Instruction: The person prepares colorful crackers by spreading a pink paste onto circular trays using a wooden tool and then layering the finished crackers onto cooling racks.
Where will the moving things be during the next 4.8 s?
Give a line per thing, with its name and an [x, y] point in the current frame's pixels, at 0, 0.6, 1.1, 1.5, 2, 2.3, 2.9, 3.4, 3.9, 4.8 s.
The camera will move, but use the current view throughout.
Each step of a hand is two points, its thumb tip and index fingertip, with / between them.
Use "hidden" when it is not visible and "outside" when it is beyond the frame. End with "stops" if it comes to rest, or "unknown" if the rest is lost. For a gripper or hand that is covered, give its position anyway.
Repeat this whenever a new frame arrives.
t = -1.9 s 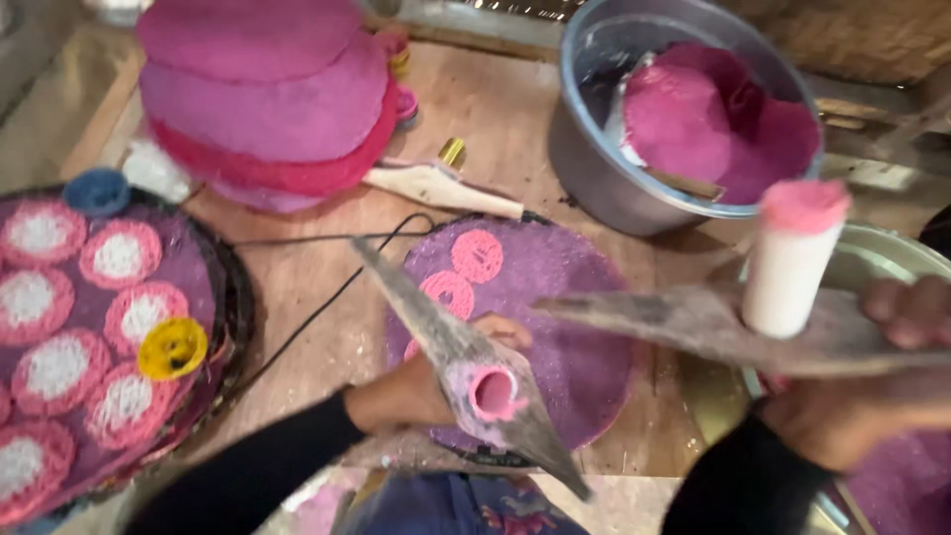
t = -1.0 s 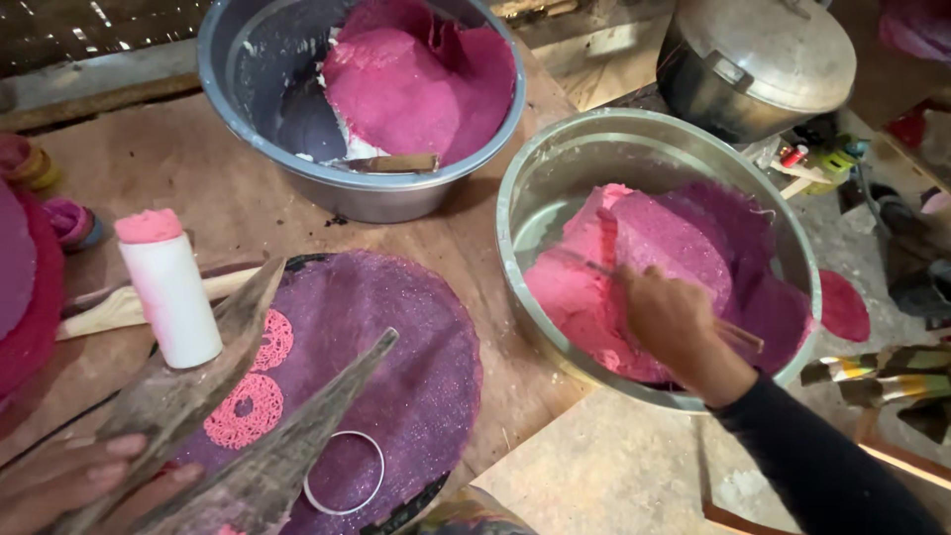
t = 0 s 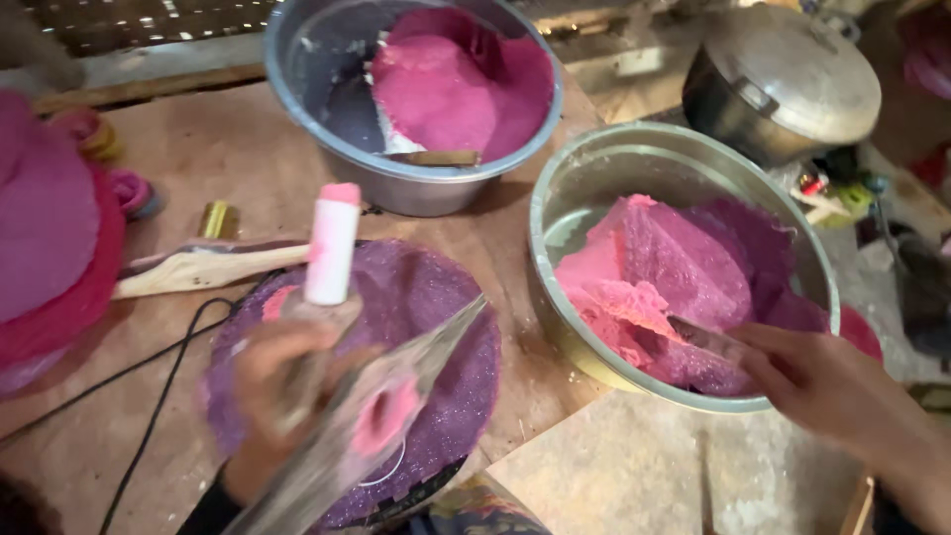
wooden plunger with white piston: [319, 312] [306, 279] [222, 277] [290, 286] [396, 460] [479, 370] [413, 457] [490, 279] [506, 228] [424, 345]
wooden press barrel with red nozzle: [379, 419] [382, 360] [328, 345] [131, 333] [215, 377] [286, 440] [344, 506] [413, 312] [460, 234] [375, 403]
wooden-handled dough knife: [713, 342] [489, 394] [468, 384] [665, 335] [564, 466] [564, 466] [564, 466] [564, 466] [564, 466] hidden
round tray lined with purple cloth: [357, 379] [357, 379] [357, 379] [357, 379] [357, 379] [357, 379] [357, 379] [357, 379] [368, 395] [362, 420]
left hand: [382, 358]/[331, 336] [374, 302]/[352, 285] [298, 276]/[240, 271] [241, 309]/[191, 279] [286, 352]/[258, 319] [314, 426]/[297, 398] outside/[370, 502] [223, 486]/[169, 470] [239, 440]/[222, 434] outside/[34, 356]
right hand: [732, 365]/[724, 341] [549, 427]/[525, 382] [496, 402]/[493, 380] [674, 349]/[677, 329] [379, 459]/[333, 467] [484, 397]/[444, 372] [413, 529]/[421, 408] [439, 394]/[435, 369] [490, 313]/[474, 294] [493, 391]/[472, 389]

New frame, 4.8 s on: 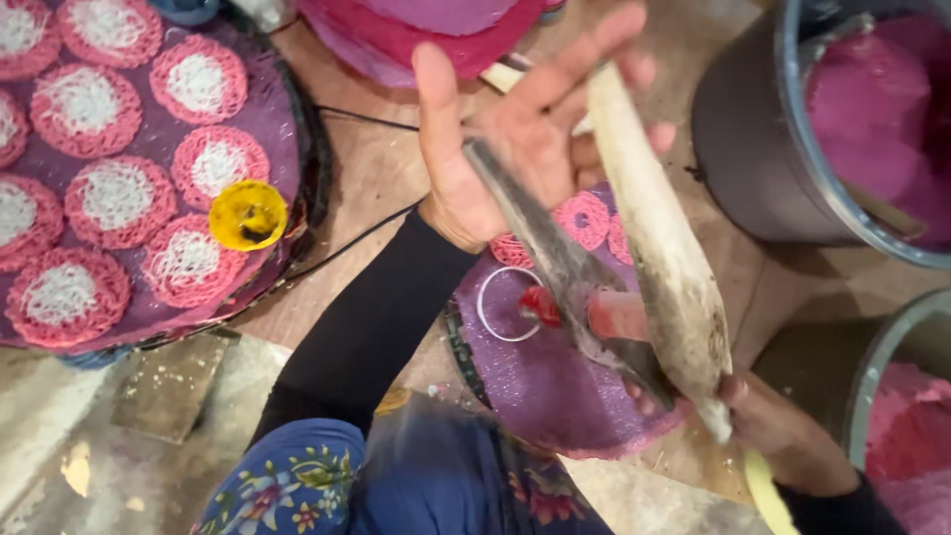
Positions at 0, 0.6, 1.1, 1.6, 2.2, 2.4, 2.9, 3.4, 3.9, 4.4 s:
wooden plunger with white piston: [672, 290] [585, 270] [553, 276] [563, 283] [516, 262] [544, 286] [599, 230] [538, 242] [534, 236] [515, 214]
wooden press barrel with red nozzle: [582, 297] [519, 291] [497, 283] [515, 296] [470, 271] [500, 294] [531, 263] [474, 278] [476, 273] [466, 268]
left hand: [411, 58]/[613, 53] [383, 143]/[446, 169] [390, 142]/[427, 179] [409, 159]/[434, 189] [367, 138]/[391, 171] [385, 146]/[423, 166] [571, 293]/[560, 245] [532, 291]/[530, 233] [530, 288]/[523, 228] [523, 278]/[515, 227]
right hand: [725, 384]/[669, 358] [674, 327]/[632, 341] [622, 326]/[592, 326] [628, 328]/[611, 344] [582, 315]/[594, 344] [613, 326]/[614, 364] [639, 309]/[603, 285] [516, 337]/[543, 294] [521, 328]/[542, 289] [491, 336]/[526, 275]

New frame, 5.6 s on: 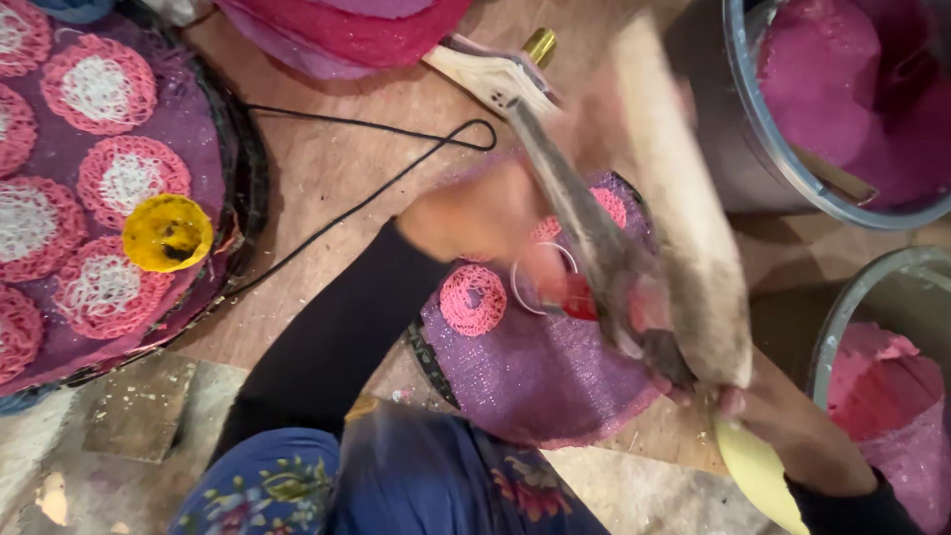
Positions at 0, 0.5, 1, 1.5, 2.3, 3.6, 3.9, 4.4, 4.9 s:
wooden plunger with white piston: [695, 245] [591, 263] [594, 274] [570, 248] [643, 253] [587, 228] [568, 219] [547, 216] [577, 293]
wooden press barrel with red nozzle: [617, 282] [549, 275] [552, 284] [529, 251] [596, 248] [537, 255] [526, 252] [503, 256] [526, 315]
white ring mold: [544, 278] [544, 278] [544, 278] [544, 278] [544, 278] [561, 288] [560, 290] [545, 366] [531, 341]
left hand: [559, 273]/[650, 189] [479, 106]/[494, 161] [482, 137]/[485, 178] [461, 111]/[459, 157] [559, 230]/[609, 188] [596, 283]/[600, 232] [589, 275]/[590, 227] [578, 281]/[573, 212] [606, 338]/[625, 291]
right hand: [730, 392]/[652, 329] [636, 316]/[617, 339] [639, 321]/[638, 345] [604, 302]/[623, 321] [670, 326]/[668, 337] [546, 316]/[567, 260] [546, 312]/[568, 259] [521, 400]/[586, 325] [739, 365]/[764, 316]

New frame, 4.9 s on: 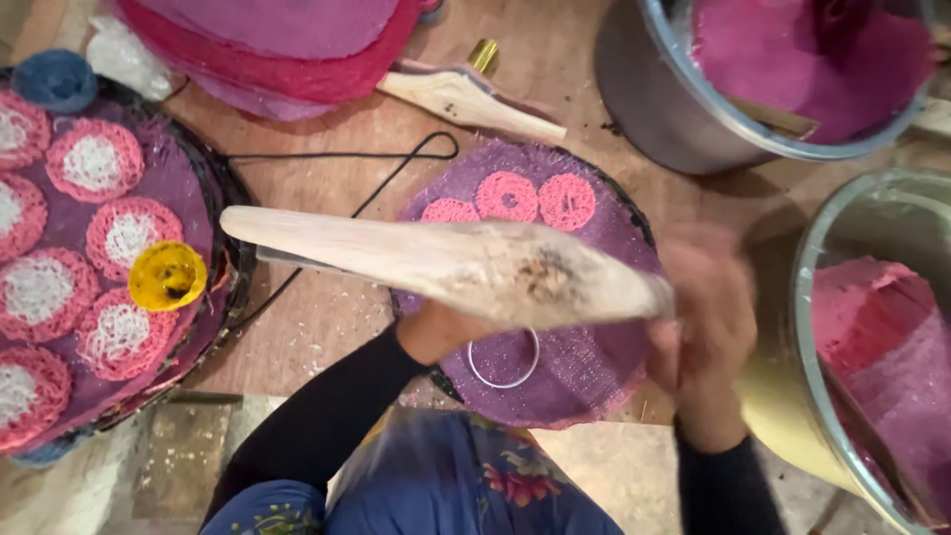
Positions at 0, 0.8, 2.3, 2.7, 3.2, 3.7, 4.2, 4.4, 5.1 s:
wooden plunger with white piston: [513, 276] [705, 414] [481, 182] [498, 178] [621, 160] [626, 105] [516, 72] [481, 36] [588, 76]
wooden press barrel with red nozzle: [468, 305] [512, 343] [519, 307] [532, 289] [628, 296] [647, 247] [558, 219] [542, 165] [424, 130]
wooden-handled dough knife: [869, 443] hidden [900, 305] [862, 344] [902, 347] [776, 318] [703, 298] [758, 301] [880, 342]
left hand: [545, 314]/[559, 267] [481, 380]/[493, 344] [452, 246]/[451, 219] [486, 240]/[484, 201] [648, 238]/[633, 166] [679, 188]/[663, 147] [565, 140]/[564, 117] [538, 78]/[502, 59] [531, 69]/[479, 50]
right hand: [670, 317]/[691, 267] [660, 385]/[693, 332] [878, 293]/[879, 304] [837, 336]/[836, 338] outside/[947, 356] [807, 337]/[785, 321] [756, 345]/[767, 303] [775, 309]/[787, 290] [885, 350]/[878, 318]

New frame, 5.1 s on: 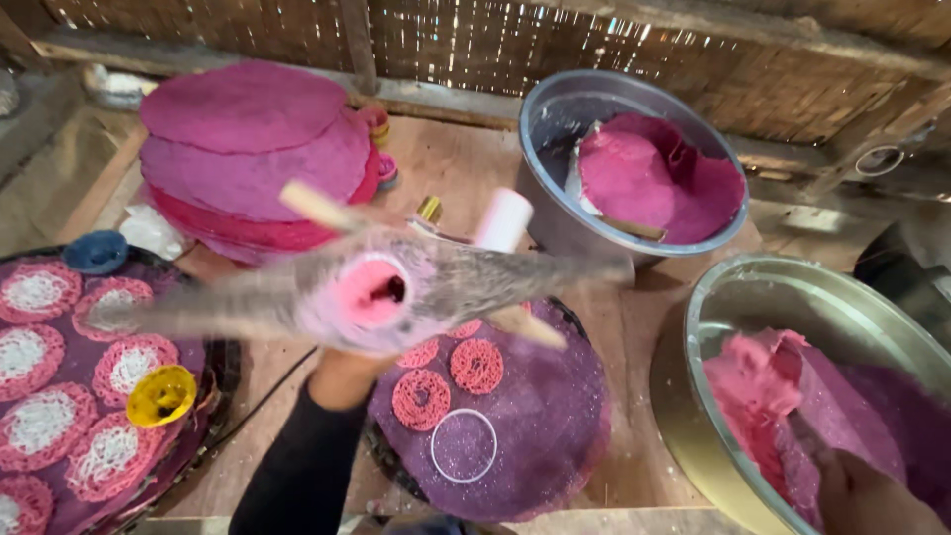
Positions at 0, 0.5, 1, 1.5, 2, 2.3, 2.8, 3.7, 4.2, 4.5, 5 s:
wooden plunger with white piston: [483, 250] [565, 421] [622, 383] [520, 445] [678, 304] [662, 298] [678, 370] [419, 386] [428, 391] [435, 380] [399, 401]
wooden press barrel with red nozzle: [371, 293] [439, 302] [458, 416] [468, 467] [623, 315] [617, 305] [623, 375] [387, 413] [397, 417] [391, 391] [363, 417]
wooden-handled dough knife: [810, 438] [759, 500] stops
left hand: [443, 249]/[408, 240] [508, 319]/[488, 280] [494, 449]/[486, 400] [496, 504]/[490, 466] [381, 488]/[345, 456] [392, 483]/[358, 452] [373, 343]/[353, 313] [258, 318]/[291, 343] [282, 331]/[302, 354] [295, 321]/[310, 346] [260, 340]/[275, 364]
right hand: [805, 444]/[792, 414] [618, 439]/[570, 415] [590, 449]/[629, 361] outside/[544, 434] [616, 384]/[612, 353] [625, 368]/[607, 347] [622, 467]/[611, 432] [487, 413]/[494, 435] [494, 416]/[518, 442] [498, 409]/[541, 424] [459, 426]/[488, 435]

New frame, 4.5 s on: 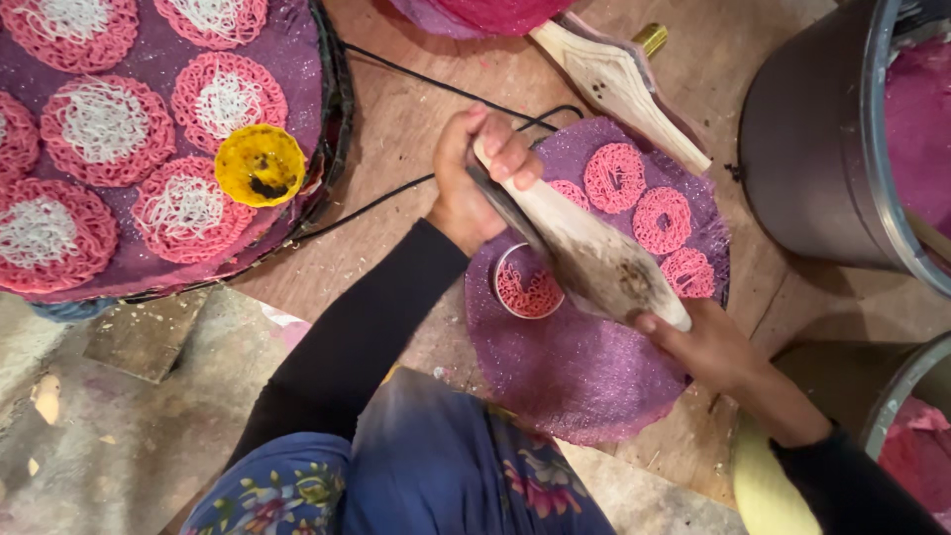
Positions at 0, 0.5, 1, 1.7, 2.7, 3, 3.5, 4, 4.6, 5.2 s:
wooden plunger with white piston: [597, 260] [548, 264] [611, 258] [571, 213] [520, 199] [571, 237] [805, 494] outside [901, 380] [883, 286]
wooden press barrel with red nozzle: [538, 245] [500, 260] [554, 245] [531, 264] [486, 238] [521, 263] [634, 372] [669, 385] [725, 508] [784, 451]
white ring mold: [528, 281] [528, 281] [528, 281] [528, 281] [613, 347] [626, 342] [680, 339] stops
left hand: [474, 107]/[480, 151] [420, 112]/[430, 153] [490, 88]/[524, 122] [594, 264]/[583, 199] [567, 255]/[546, 199] [598, 282]/[591, 234] [678, 373]/[693, 353] [623, 391]/[646, 367] [813, 499]/[888, 483] [821, 386]/[861, 341]
right hand: [639, 319]/[662, 347] [594, 318]/[608, 334] [645, 324]/[649, 317] [563, 304]/[590, 257] [581, 368]/[677, 315] [625, 360]/[712, 325] outside outside [931, 340]/[916, 314] [900, 534]/outside

